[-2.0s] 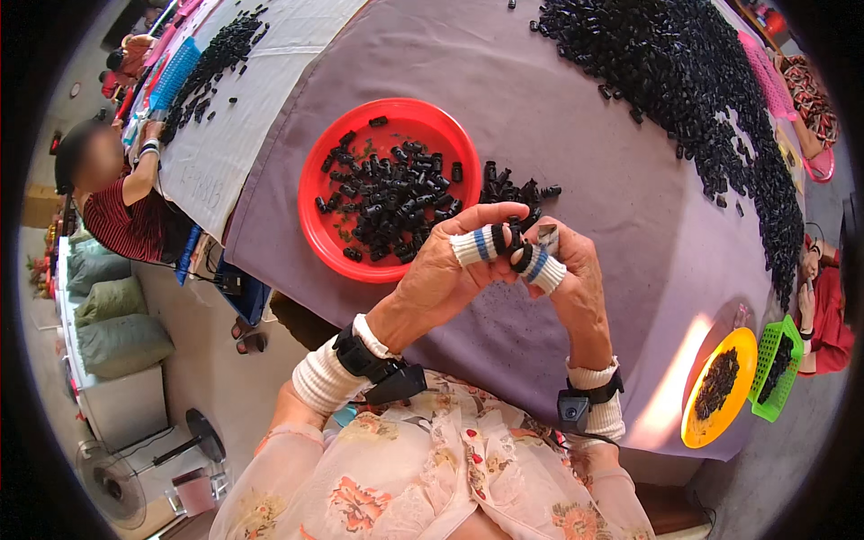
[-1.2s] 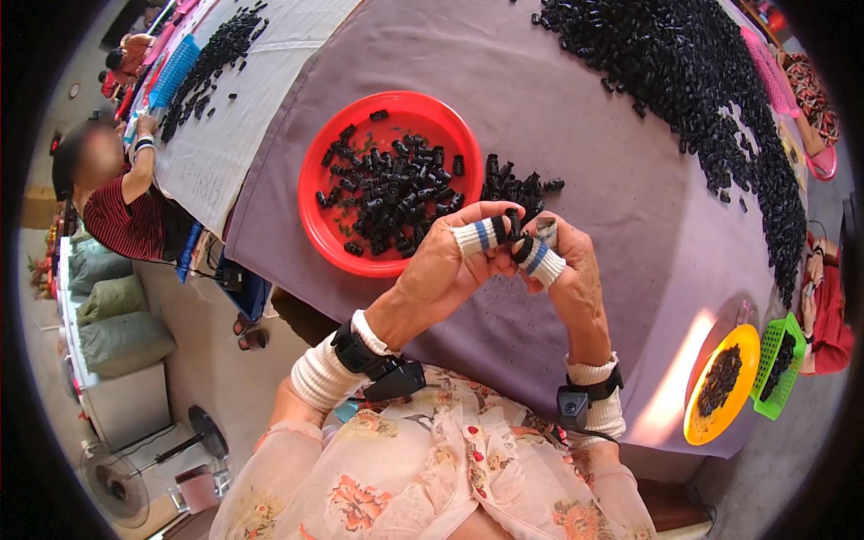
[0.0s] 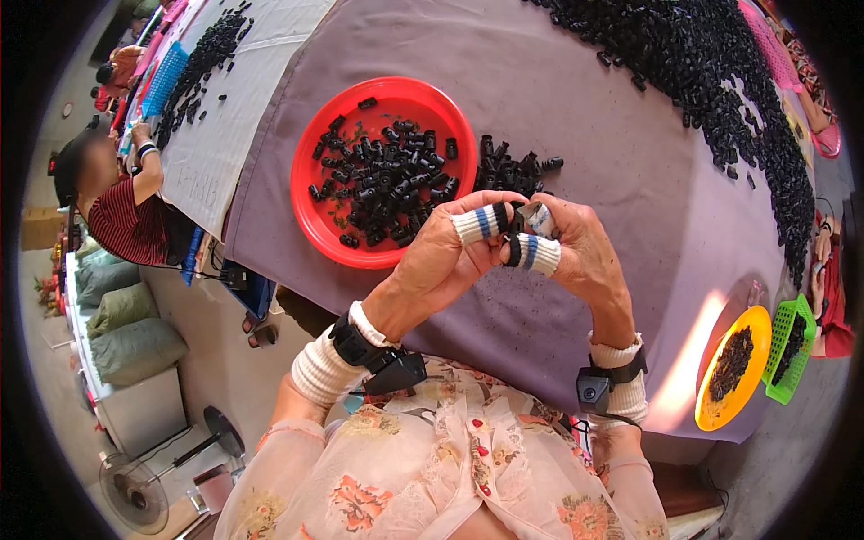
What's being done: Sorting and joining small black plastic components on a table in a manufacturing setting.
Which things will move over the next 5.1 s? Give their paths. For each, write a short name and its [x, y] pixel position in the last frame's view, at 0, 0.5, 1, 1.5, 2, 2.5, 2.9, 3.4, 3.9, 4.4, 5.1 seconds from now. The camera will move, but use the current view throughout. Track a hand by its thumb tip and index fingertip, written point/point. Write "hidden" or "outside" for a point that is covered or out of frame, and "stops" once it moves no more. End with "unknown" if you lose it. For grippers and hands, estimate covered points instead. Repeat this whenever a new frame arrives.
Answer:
small tape-wrapped blade: [536, 217] [533, 222] [536, 220] [533, 224] [558, 214] [538, 225] [542, 220] [535, 222] [530, 224] [534, 219] [524, 229]
right hand: [498, 254]/[531, 236] [497, 253]/[524, 239] [500, 253]/[530, 238] [496, 258]/[526, 241] [507, 241]/[529, 216] [500, 250]/[516, 210] [502, 248]/[519, 213] [495, 253]/[529, 231] [496, 259]/[520, 234] stops

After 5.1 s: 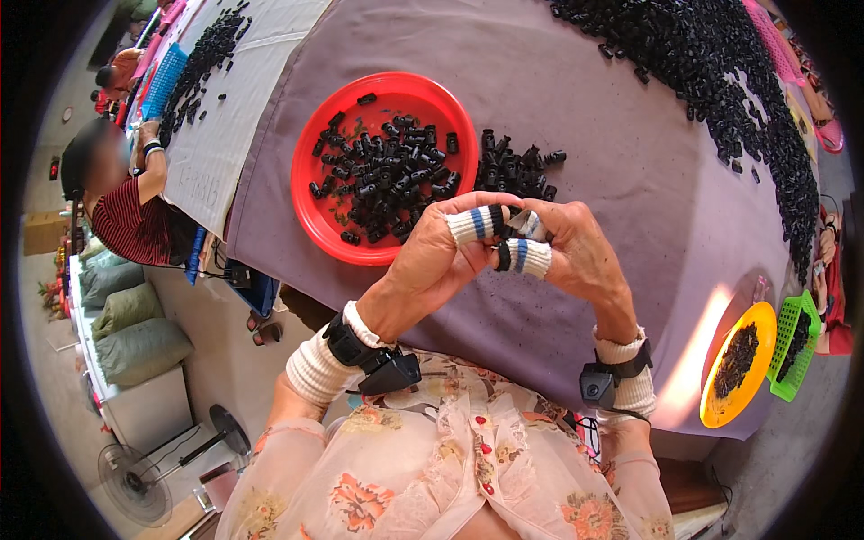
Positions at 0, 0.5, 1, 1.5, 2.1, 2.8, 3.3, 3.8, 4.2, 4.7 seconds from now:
small tape-wrapped blade: [527, 224] [545, 211] [526, 220] [565, 152] [563, 195] [542, 215] [534, 215] stops
small black plastic component: [509, 227] [505, 216] [492, 228] hidden hidden hidden hidden hidden hidden hidden
small black plastic component: [555, 158] [555, 158] [555, 158] [551, 153] [520, 201] [503, 207] [508, 221] stops
left hand: [490, 206]/[512, 197] [481, 200]/[499, 188] [469, 210]/[488, 203] [354, 174]/[365, 152] [507, 201]/[517, 180] [481, 196]/[511, 179] [486, 208]/[515, 190] stops
right hand: [494, 255]/[518, 233] [502, 236]/[524, 201] [505, 237]/[517, 207] [566, 161]/[563, 147] [521, 215]/[529, 204] [498, 256]/[535, 234] [495, 256]/[525, 231] [492, 255]/[523, 231] [492, 258]/[517, 234] [492, 256]/[512, 234]

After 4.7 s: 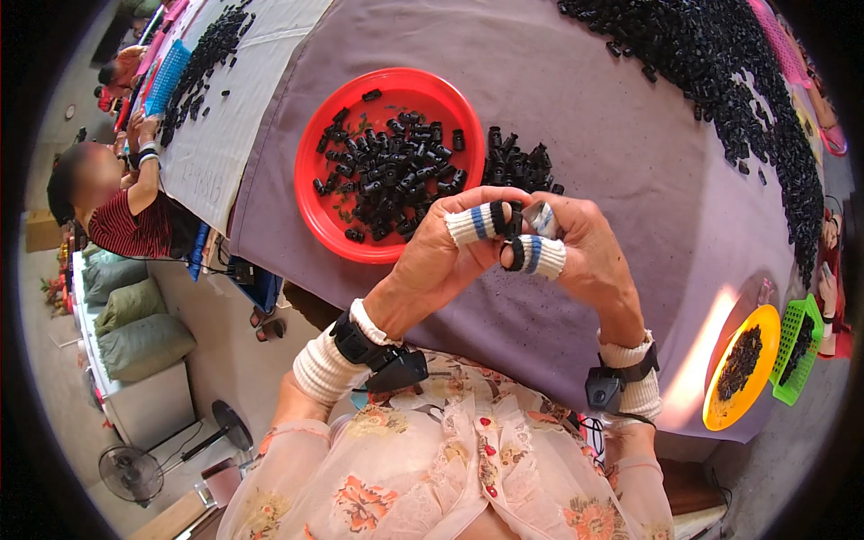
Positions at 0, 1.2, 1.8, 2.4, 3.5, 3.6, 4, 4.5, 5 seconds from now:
small black plastic component: [514, 220] [509, 223] [511, 226] [514, 229] [513, 229] [512, 230] [507, 215] [508, 217] [496, 227]
left hand: [493, 204]/[521, 194] [489, 206]/[517, 193] [490, 212]/[518, 195] [493, 209]/[519, 197] [494, 206]/[520, 195] [495, 205]/[519, 195] [483, 201]/[513, 187] [485, 200]/[508, 188] [476, 215]/[501, 202]
right hand: [498, 256]/[518, 233] [496, 256]/[528, 236] [498, 256]/[525, 234] [499, 256]/[530, 235] [499, 253]/[519, 229] [498, 254]/[518, 230] [500, 257]/[527, 238] [504, 240]/[534, 217] [496, 248]/[520, 227]

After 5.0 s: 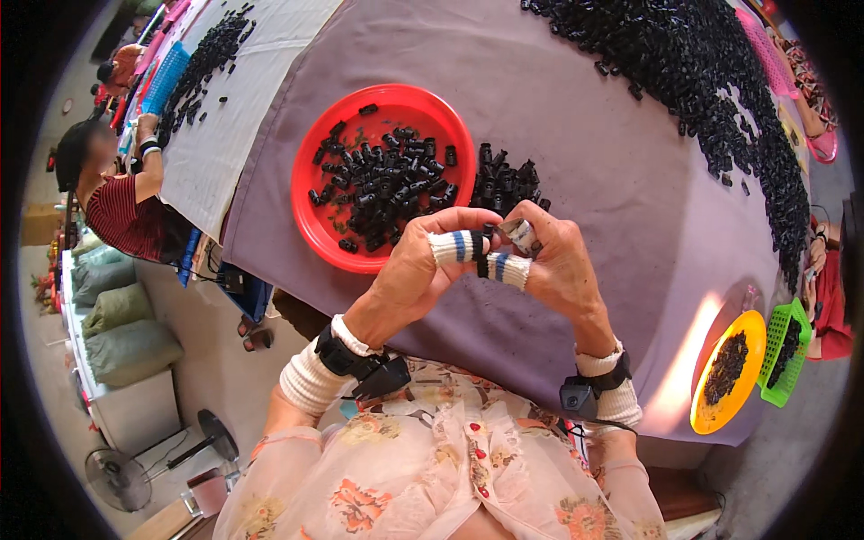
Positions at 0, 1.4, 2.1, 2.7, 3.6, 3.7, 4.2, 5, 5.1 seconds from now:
small tape-wrapped blade: [518, 235] [560, 206] [561, 212] [571, 218] [561, 214] [560, 212] [569, 197] [558, 237] [560, 241]
small black plastic component: [487, 238] [376, 188] hidden hidden hidden hidden hidden hidden hidden
small black plastic component: hidden [542, 213] [538, 224] [512, 219] [510, 220] [513, 222] [516, 231] stops
left hand: [469, 226]/[492, 214] [361, 188]/[379, 167] [344, 170]/[353, 141] [491, 205]/[516, 202] [484, 203]/[511, 192] [489, 204]/[513, 196] [494, 213]/[515, 208] [488, 216]/[511, 204] [488, 213]/[511, 201]
right hand: [487, 258]/[509, 238] [551, 217]/[552, 199] [547, 222]/[553, 202] [530, 237]/[542, 205] [518, 229]/[534, 216] [517, 226]/[532, 218] [528, 214]/[532, 211] [516, 244]/[538, 219] [516, 247]/[537, 222]

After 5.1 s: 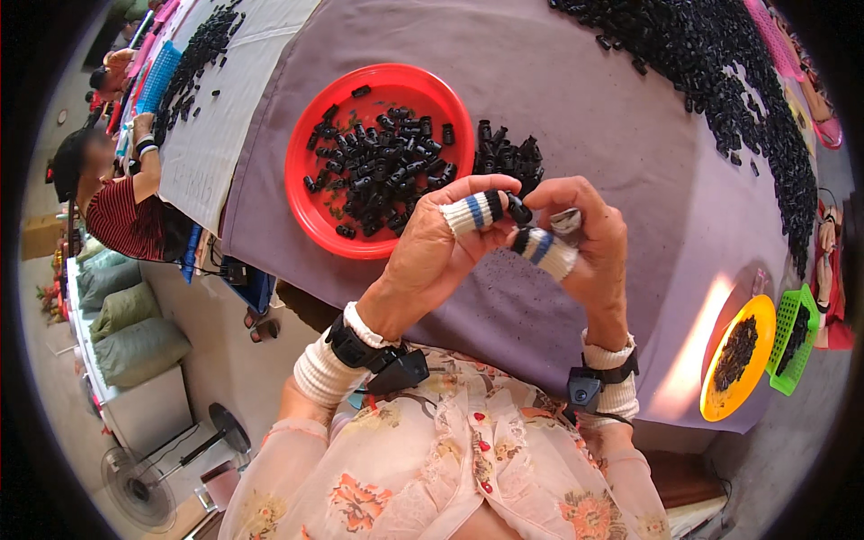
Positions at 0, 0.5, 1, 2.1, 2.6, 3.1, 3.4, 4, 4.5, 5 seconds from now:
small tape-wrapped blade: [566, 221] [563, 213] [540, 210] [528, 214] [544, 205] [531, 209] [526, 213] [560, 206] [561, 201] [536, 206]
left hand: [487, 193]/[511, 179] [483, 194]/[511, 176] [489, 202]/[514, 184] [491, 199]/[516, 189] [493, 193]/[519, 180] [488, 195]/[516, 183] [489, 196]/[512, 181] [480, 189]/[500, 181] [495, 209]/[518, 186] [486, 192]/[510, 182]
right hand: [519, 228]/[540, 201] [512, 241]/[544, 219] [499, 260]/[528, 226] [493, 251]/[512, 225] [500, 242]/[525, 224] [489, 256]/[520, 227] [489, 248]/[512, 226] [516, 228]/[526, 202] [525, 223]/[538, 205] [499, 242]/[524, 224]

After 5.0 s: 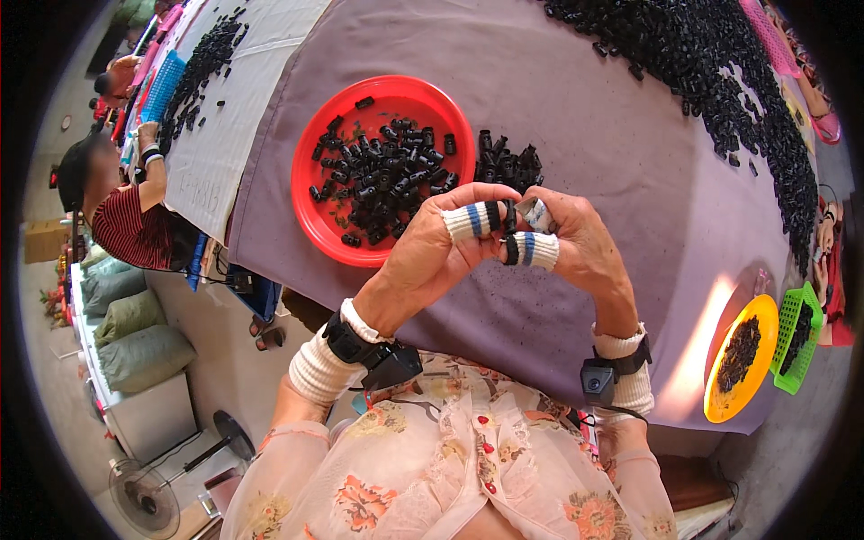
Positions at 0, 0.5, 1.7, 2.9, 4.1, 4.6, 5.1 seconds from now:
small tape-wrapped blade: [536, 213] [529, 210] [527, 210] [580, 211] [563, 214] [561, 215] [548, 215]
left hand: [487, 201]/[510, 191] [486, 196]/[508, 189] [487, 196]/[511, 189] [484, 212]/[490, 206] [487, 197]/[511, 183] [479, 190]/[507, 176] [480, 202]/[507, 183]
right hand: [500, 248]/[524, 230] [496, 244]/[525, 228] [491, 248]/[518, 227] [559, 225]/[566, 223] [509, 233]/[533, 217] [504, 241]/[533, 224] [500, 241]/[529, 224]

